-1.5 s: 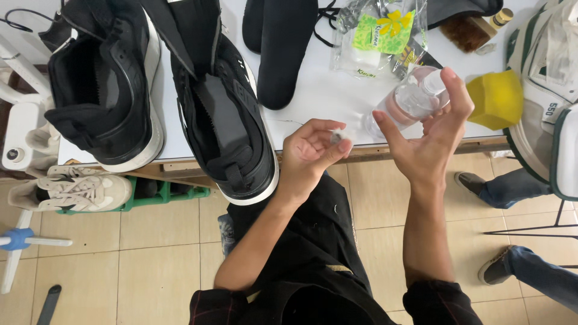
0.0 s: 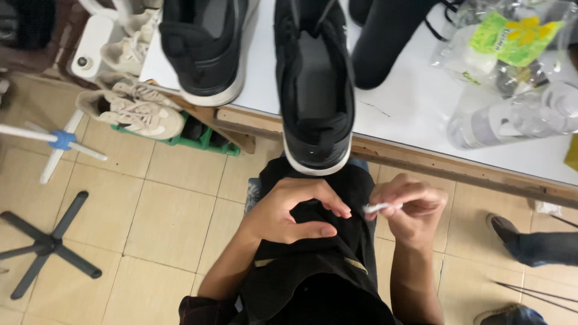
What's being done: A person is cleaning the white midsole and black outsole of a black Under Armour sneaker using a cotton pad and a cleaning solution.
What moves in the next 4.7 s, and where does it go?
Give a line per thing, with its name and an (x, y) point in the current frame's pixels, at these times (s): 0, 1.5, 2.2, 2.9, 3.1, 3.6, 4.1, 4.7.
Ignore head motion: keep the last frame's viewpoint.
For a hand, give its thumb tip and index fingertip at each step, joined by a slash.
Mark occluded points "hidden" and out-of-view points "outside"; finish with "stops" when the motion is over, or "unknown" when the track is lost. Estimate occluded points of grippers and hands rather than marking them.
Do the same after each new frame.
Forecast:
black sneaker with white midsole: (208, 41) (192, 109) (276, 280) (295, 256) (314, 272) (329, 289) (329, 279) (326, 278)
white cotton pad: (377, 209) (257, 196) (322, 304) (331, 284) (367, 263) (369, 250) (362, 274) (337, 297)
left hand: (340, 239)/(348, 217) (205, 146)/(184, 179) (254, 296)/(235, 320) (293, 295)/(293, 253) outside/(301, 266) outside/(323, 295) outside/(318, 292) outside/(311, 292)
right hand: (381, 215)/(387, 210) (262, 198)/(256, 198) (327, 308)/(323, 304) (331, 295)/(328, 280) (362, 270)/(371, 268) (374, 255)/(372, 260) (359, 285)/(359, 287) (337, 295)/(336, 302)

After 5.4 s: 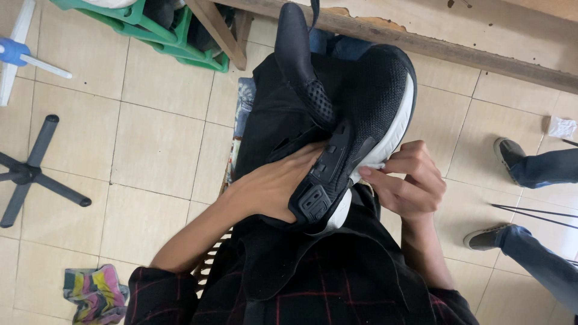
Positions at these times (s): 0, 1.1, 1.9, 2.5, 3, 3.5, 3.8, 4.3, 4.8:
black sneaker with white midsole: (354, 143) (366, 137) (347, 133) (331, 131) (308, 129) (339, 140) (336, 134) (308, 128) (298, 129)
white cotton pad: (370, 168) (382, 165) (360, 158) (346, 158) (334, 167) (405, 53) (384, 80) (338, 159) (346, 171)
left hand: (308, 219)/(344, 157) (313, 218)/(338, 156) (295, 211)/(319, 139) (298, 214)/(300, 134) (298, 212)/(300, 133) (294, 215)/(310, 143) (290, 210)/(304, 136) (296, 203)/(296, 132) (265, 200)/(267, 149)
right hand: (362, 173)/(363, 180) (381, 166)/(383, 169) (359, 156)/(357, 163) (350, 158)/(347, 164) (332, 177)/(335, 175) (409, 61)/(407, 56) (384, 97)/(384, 90) (337, 171)/(337, 164) (350, 176)/(346, 175)

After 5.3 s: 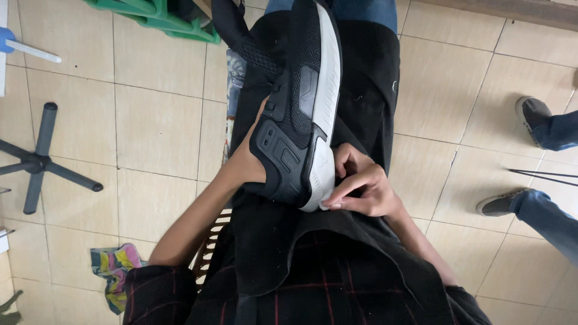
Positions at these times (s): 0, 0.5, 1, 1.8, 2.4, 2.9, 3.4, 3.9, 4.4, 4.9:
black sneaker with white midsole: (302, 107) (298, 103) (296, 103) (294, 105) (299, 106) (291, 107) (305, 109) (309, 103) (309, 97) (299, 93)
white cotton pad: (325, 202) (328, 190) (327, 145) (317, 132) (333, 159) (315, 204) (340, 105) (357, 125) (315, 175) (346, 122)
left hand: (262, 180)/(262, 132) (260, 180)/(263, 136) (260, 176)/(264, 138) (258, 171)/(264, 141) (277, 156)/(285, 126) (275, 154)/(286, 129) (313, 167)/(294, 116) (316, 112)/(289, 112) (296, 94)/(282, 101) (258, 83)/(256, 103)
right hand: (330, 210)/(327, 207) (332, 203)/(332, 198) (332, 155)/(328, 151) (317, 141)/(317, 135) (339, 174)/(336, 172) (323, 210)/(319, 213) (347, 112)/(340, 116) (361, 139)/(354, 136) (316, 188)/(312, 188) (342, 138)/(343, 133)

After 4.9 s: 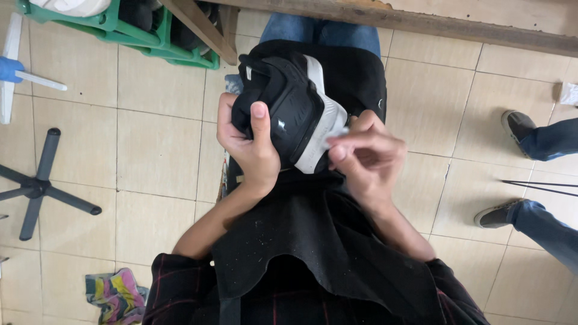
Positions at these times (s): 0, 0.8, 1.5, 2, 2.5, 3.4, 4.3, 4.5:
black sneaker with white midsole: (291, 113) (296, 114) (301, 111) (298, 103) (291, 98) (282, 99) (259, 91) (262, 90)
white cotton pad: (334, 138) (335, 154) (335, 108) (344, 101) (316, 135) (318, 84) (306, 99) (302, 99)
left hand: (254, 105)/(253, 123) (305, 136)/(254, 93) (295, 101)/(257, 66) (290, 83)/(233, 52) (276, 73)/(234, 42) (268, 67)/(223, 36) (252, 71)/(229, 39) (262, 69)/(231, 39)
right hand: (331, 152)/(332, 148) (343, 168)/(339, 159) (343, 125)/(342, 113) (337, 121)/(343, 113) (323, 154)/(319, 142) (318, 106)/(319, 95) (307, 110)/(313, 107) (305, 108)/(309, 107)

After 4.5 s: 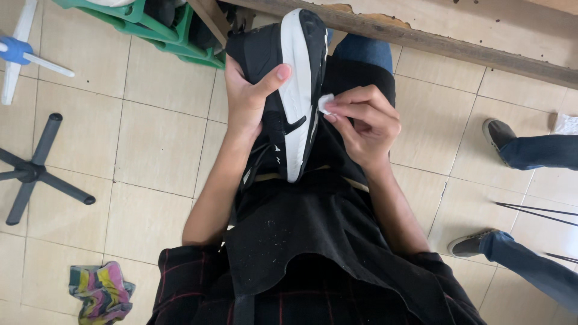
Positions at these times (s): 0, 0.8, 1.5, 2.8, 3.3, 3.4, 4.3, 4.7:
black sneaker with white midsole: (284, 92) (294, 90) (292, 93) (309, 121) (313, 123) (313, 123) (321, 125) (320, 123)
white cotton pad: (325, 104) (319, 123) (318, 140) (349, 129) (340, 146) (340, 165) (345, 151) (340, 194)
left hand: (289, 72)/(259, 41) (317, 70)/(260, 41) (310, 67)/(255, 36) (304, 140)/(304, 109) (310, 145)/(309, 111) (310, 145)/(309, 113) (321, 148)/(324, 116) (321, 141)/(325, 113)
right hand: (327, 113)/(331, 113) (323, 126)/(321, 123) (319, 144)/(316, 144) (350, 136)/(352, 130) (345, 151)/(344, 148) (342, 171)/(343, 170) (347, 158)/(346, 158) (344, 199)/(342, 198)

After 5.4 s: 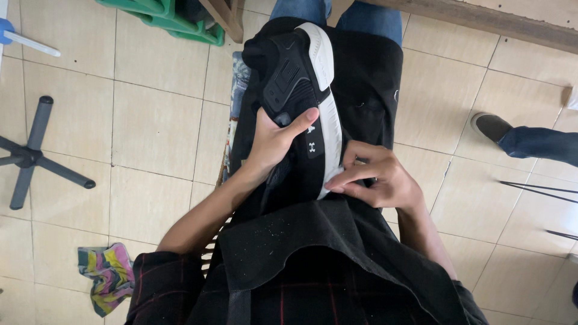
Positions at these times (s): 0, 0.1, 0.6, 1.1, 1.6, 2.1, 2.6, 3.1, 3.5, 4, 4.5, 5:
black sneaker with white midsole: (303, 107) (299, 109) (300, 106) (300, 98) (315, 104) (306, 95) (296, 112) (289, 110) (293, 89) (335, 96) (346, 100) (345, 100)
white cotton pad: (331, 181) (334, 154) (326, 173) (377, 149) (415, 127) (462, 90) (402, 94) (379, 138) (359, 175) (355, 199) (372, 182) (368, 180)
left hand: (312, 115)/(308, 88) (315, 115)/(308, 91) (314, 106)/(306, 85) (293, 93)/(296, 79) (230, 109)/(320, 119) (283, 123)/(327, 130) (298, 152)/(307, 147) (280, 121)/(279, 94) (275, 137)/(275, 78) (288, 152)/(285, 169) (311, 158)/(295, 177) (308, 153)/(303, 163)
right hand: (333, 194)/(329, 192) (333, 169)/(331, 168) (327, 185)/(322, 187) (389, 155)/(385, 153) (432, 129)/(425, 127) (477, 94)/(476, 85) (417, 90)/(412, 90) (391, 133)/(387, 133) (369, 173)/(364, 172) (363, 199)/(357, 201) (394, 182)/(383, 184) (376, 185)/(373, 182)

